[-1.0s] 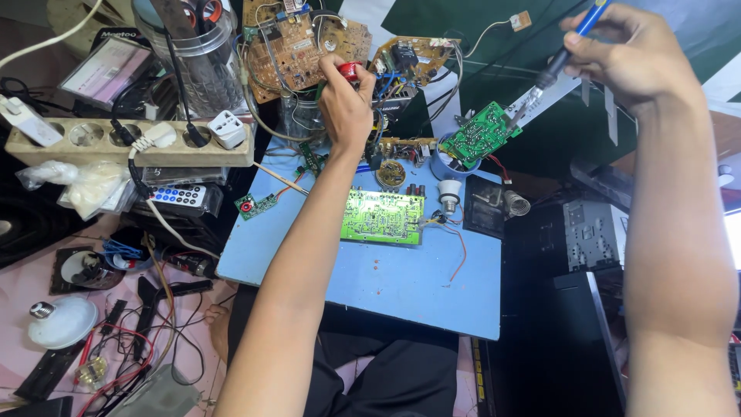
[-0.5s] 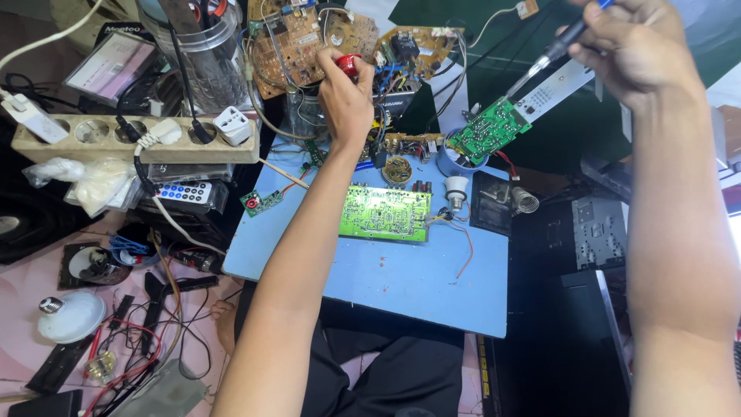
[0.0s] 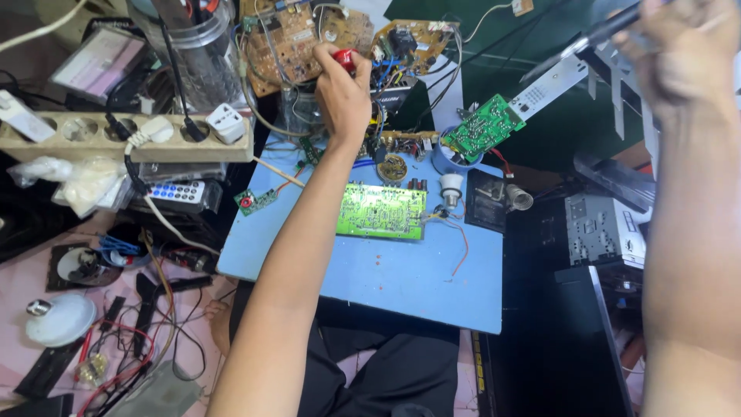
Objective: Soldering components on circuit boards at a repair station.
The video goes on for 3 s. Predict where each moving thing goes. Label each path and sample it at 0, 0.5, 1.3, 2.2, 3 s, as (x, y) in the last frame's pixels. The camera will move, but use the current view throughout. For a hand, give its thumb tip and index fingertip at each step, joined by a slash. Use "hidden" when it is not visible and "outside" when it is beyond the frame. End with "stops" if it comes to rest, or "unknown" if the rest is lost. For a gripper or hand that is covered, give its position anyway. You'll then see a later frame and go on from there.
blue and black soldering iron: (597, 35) (709, 36) (600, 154) (488, 176) (627, 167)
red solder wire spool: (343, 60) (344, 55) (341, 51) (353, 79) (351, 75)
left hand: (353, 54)/(343, 57) (355, 52)/(342, 54) (353, 49)/(340, 47) (369, 80)/(353, 66) (368, 75)/(354, 64)
right hand: (637, 3)/outside outside (632, 160)/(652, 156) (512, 177)/(512, 177) (658, 161)/(679, 167)

